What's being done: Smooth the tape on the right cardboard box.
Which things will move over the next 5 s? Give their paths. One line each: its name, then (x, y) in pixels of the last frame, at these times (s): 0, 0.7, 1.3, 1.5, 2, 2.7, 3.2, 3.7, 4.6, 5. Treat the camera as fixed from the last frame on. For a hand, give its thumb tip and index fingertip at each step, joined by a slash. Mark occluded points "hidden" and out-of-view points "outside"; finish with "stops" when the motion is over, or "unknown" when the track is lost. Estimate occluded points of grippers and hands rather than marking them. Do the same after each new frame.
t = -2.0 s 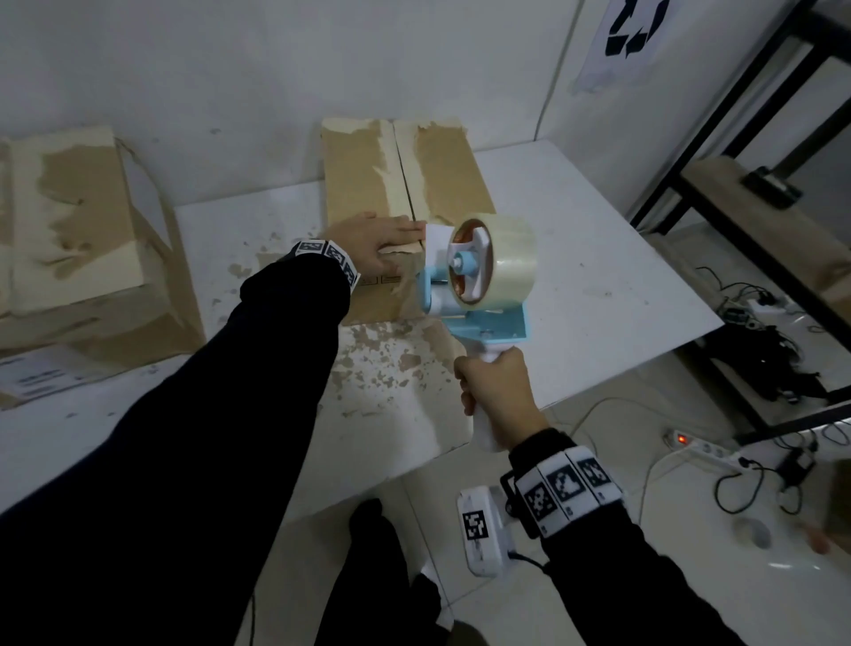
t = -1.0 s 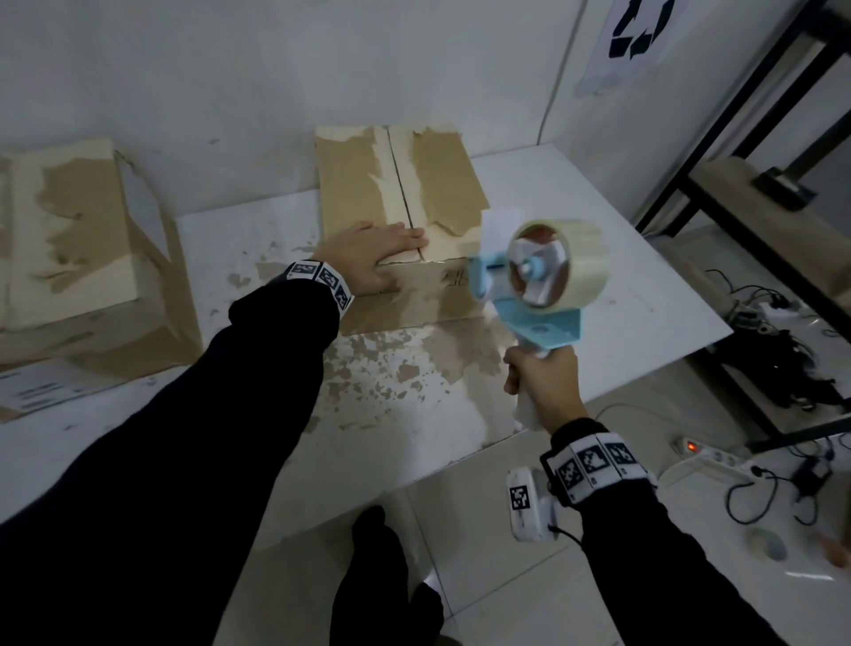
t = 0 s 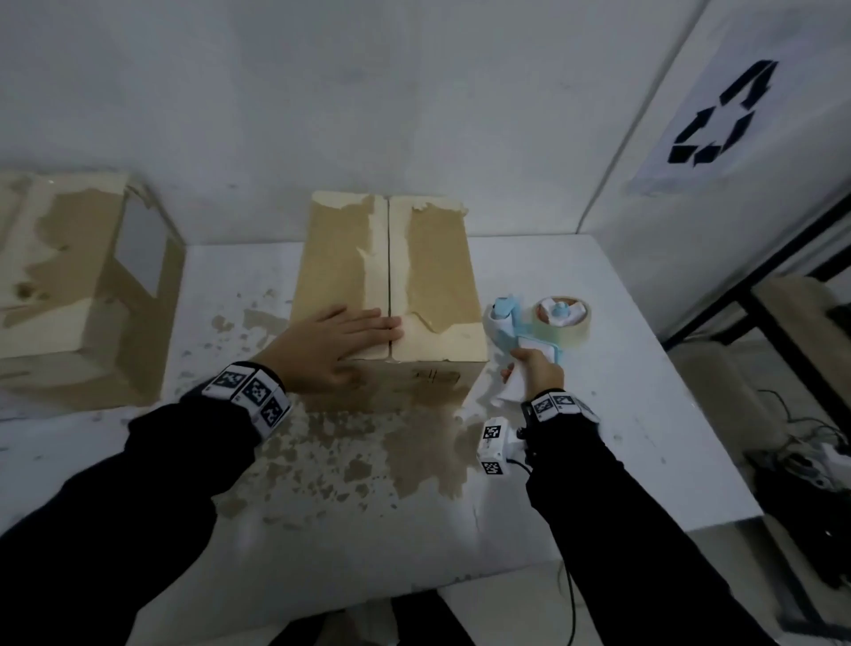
blue and white tape dispenser: (537, 329) (520, 332) stops
left hand: (375, 370)/(400, 327) (382, 331)/(400, 297) (406, 307)/(400, 262) (405, 300)/(400, 263) (388, 291)/(381, 268) (380, 297)/(384, 273) (384, 362)/(363, 350) (383, 379)/(378, 334) (376, 392)/(374, 354) (378, 387)/(373, 359)
right hand: (507, 354)/(508, 364) (499, 229)/(509, 241) (380, 204)/(384, 197) (371, 205)/(385, 200) (382, 271)/(387, 240) (386, 348)/(384, 311) (391, 355)/(395, 343) (389, 388)/(391, 356) (498, 299)/(496, 297) (491, 357)/(536, 357)

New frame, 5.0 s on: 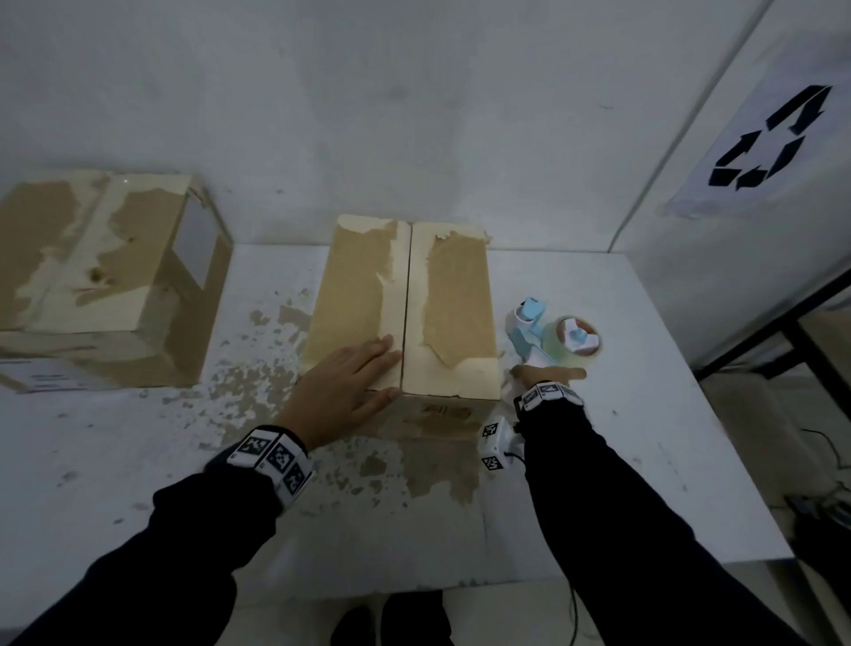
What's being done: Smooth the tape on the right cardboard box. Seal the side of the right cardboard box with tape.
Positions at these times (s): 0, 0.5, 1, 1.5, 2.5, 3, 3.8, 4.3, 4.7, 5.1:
blue and white tape dispenser: (551, 341) (571, 299) (567, 127) (535, 102) (424, 149) (384, 152) (414, 170) (412, 171) (410, 174) (405, 180)
left hand: (398, 385)/(396, 360) (395, 358)/(398, 343) (424, 103)/(450, 145) (446, 155)/(459, 152) (371, 192)/(374, 187) (346, 204)/(338, 195) (345, 212)/(330, 204) (343, 214)/(340, 208) (338, 216)/(349, 216) (360, 220)/(356, 228)
right hand: (512, 368)/(558, 371) (549, 333)/(576, 340) (534, 204)/(569, 189) (518, 177)/(571, 129) (435, 197)/(442, 185) (400, 188)/(418, 187) (429, 197)/(439, 200) (429, 196)/(440, 203) (428, 201)/(441, 205) (429, 210)/(438, 208)

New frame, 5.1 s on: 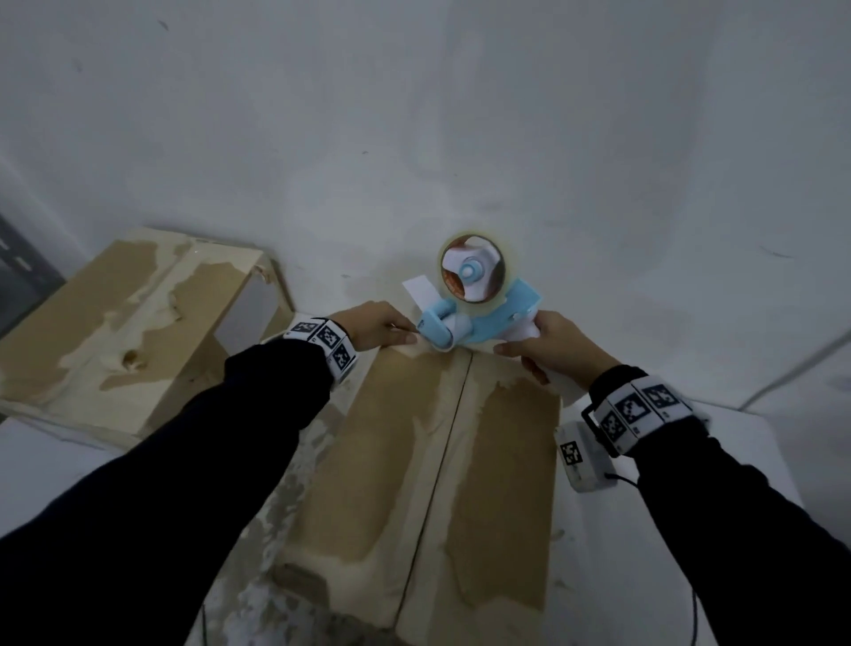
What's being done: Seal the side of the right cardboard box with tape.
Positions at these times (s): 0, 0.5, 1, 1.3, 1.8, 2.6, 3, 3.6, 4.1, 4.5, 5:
blue and white tape dispenser: (476, 304) (599, 337) (608, 360) (609, 354) (606, 355) (693, 397) (701, 404) (681, 417) (706, 427) (690, 434) (677, 472)
smaller brown cardboard box with torn surface: (436, 480) (436, 480) (436, 480) (436, 480) (436, 480) (436, 480) (436, 480) (458, 488) (447, 469) stops
left hand: (415, 337)/(410, 340) (430, 346)/(434, 344) (473, 337)/(482, 324) (513, 365)/(504, 360) (518, 381)/(507, 358) (518, 381)/(510, 357) (519, 381)/(510, 359) (564, 387)/(566, 343) (592, 452)/(593, 383) (590, 454)/(584, 377) (591, 453)/(585, 375)
right hand: (496, 349)/(509, 345) (618, 388)/(642, 395) (626, 409)/(647, 423) (634, 400)/(654, 410) (630, 400)/(647, 404) (708, 440)/(736, 449) (711, 454)/(735, 458) (669, 473)/(670, 456) (721, 476)/(750, 487) (699, 483)/(718, 487) (670, 535)/(690, 538)

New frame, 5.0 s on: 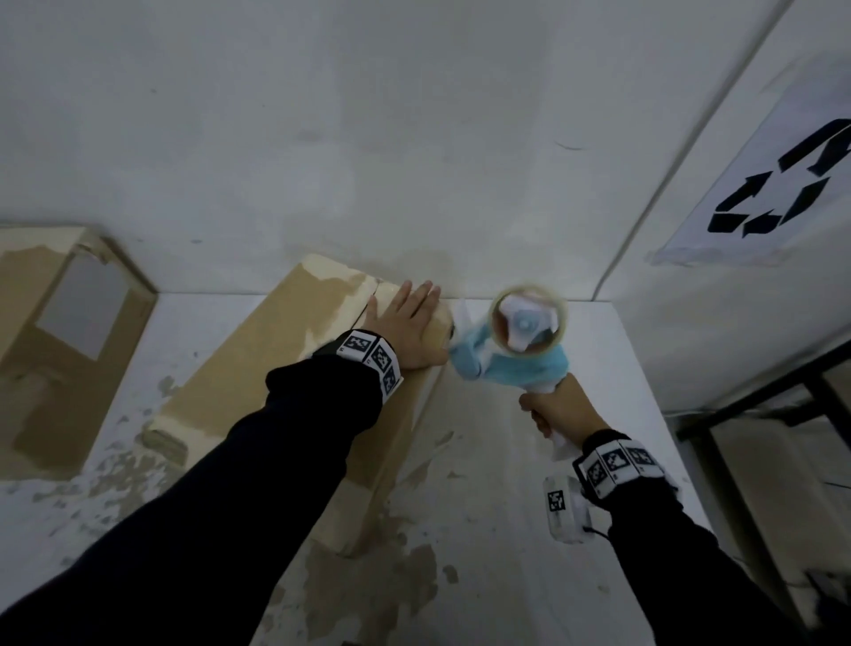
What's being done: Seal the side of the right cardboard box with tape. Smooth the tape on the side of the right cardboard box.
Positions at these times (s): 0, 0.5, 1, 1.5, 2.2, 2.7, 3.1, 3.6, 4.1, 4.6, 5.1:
blue and white tape dispenser: (516, 350) (520, 369) (496, 383) (467, 447) stops
smaller brown cardboard box with torn surface: (316, 400) (313, 424) (292, 433) (276, 432) stops
left hand: (449, 354)/(438, 288) (439, 351)/(410, 288) (345, 314)/(329, 276) (246, 296)/(258, 293) (219, 297)/(241, 286) (221, 298)/(237, 299) (220, 300)/(236, 300) (220, 311)/(241, 289) (274, 342)/(274, 297) (278, 352)/(272, 305) (277, 357)/(268, 309)
right hand: (525, 407)/(536, 403) (509, 412)/(517, 408) (457, 403)/(480, 424) (349, 285)/(354, 288) (248, 301)/(267, 296) (295, 309)/(315, 308) (344, 309)/(352, 311) (358, 316)/(347, 294) (329, 309)/(321, 284) (319, 328)/(306, 299) (356, 336)/(365, 295)

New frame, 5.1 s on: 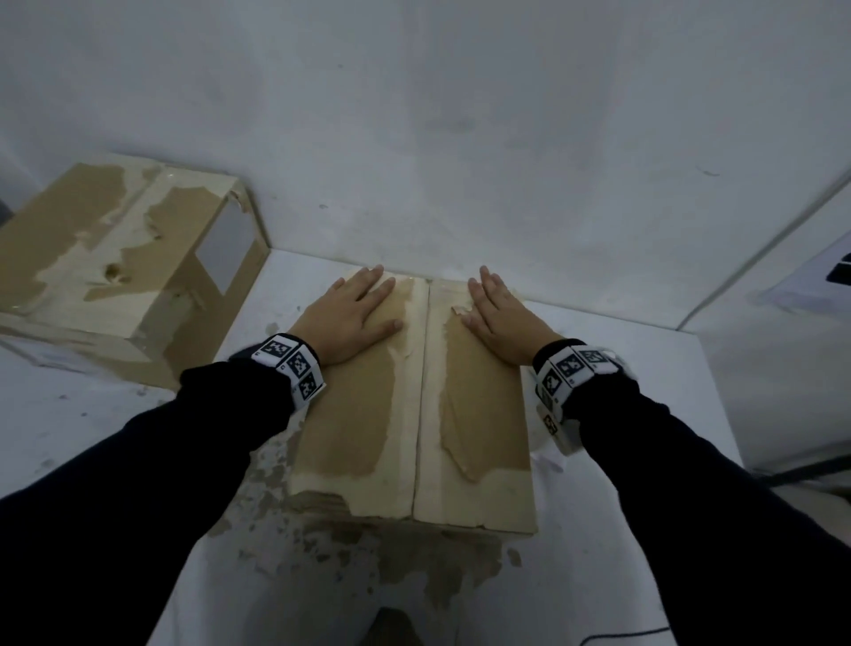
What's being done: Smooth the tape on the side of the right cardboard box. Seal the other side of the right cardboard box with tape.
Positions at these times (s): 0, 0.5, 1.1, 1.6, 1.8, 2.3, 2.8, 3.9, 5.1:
blue and white tape dispenser: (558, 450) (558, 450) (558, 450) (592, 384) (608, 354) (589, 256) (547, 251) (329, 404) (367, 414)
left hand: (398, 320)/(392, 276) (371, 361)/(349, 311) (377, 312)/(351, 275) (377, 312)/(349, 275) (381, 314)/(353, 275) (444, 205)/(455, 227) (422, 288)/(435, 265) (292, 407)/(289, 386) (307, 426)/(305, 417)
right hand: (466, 316)/(476, 280) (475, 330)/(508, 293) (587, 353)/(608, 359) (558, 390)/(570, 404) (582, 365)/(579, 383) (546, 311)/(558, 320) (510, 307)/(530, 311) (389, 422)/(405, 431) (399, 439)/(408, 438)

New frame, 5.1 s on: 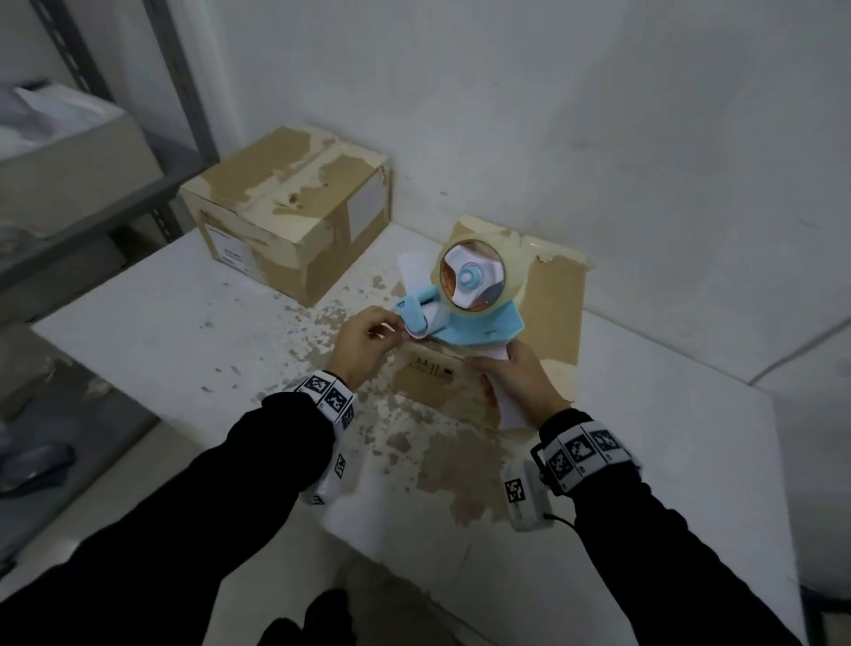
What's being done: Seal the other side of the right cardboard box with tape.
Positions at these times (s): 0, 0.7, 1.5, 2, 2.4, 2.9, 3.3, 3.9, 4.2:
blue and white tape dispenser: (467, 306) (528, 321) (542, 335) (612, 352) (609, 352) (656, 363) (696, 357) (657, 379) (650, 368)
left hand: (403, 334)/(404, 326) (411, 332)/(414, 319) (446, 351)/(455, 345) (472, 348)/(466, 339) (539, 361)/(526, 357) (497, 335)/(526, 343) (517, 348)/(528, 336) (570, 384)/(560, 352) (564, 384)/(570, 353)
right hand: (471, 360)/(478, 360) (545, 371)/(555, 381) (564, 375)/(578, 377) (643, 405)/(668, 410) (634, 402)/(652, 405) (678, 421)/(699, 422) (712, 411)/(736, 416) (678, 425)/(689, 424) (679, 402)/(694, 406)

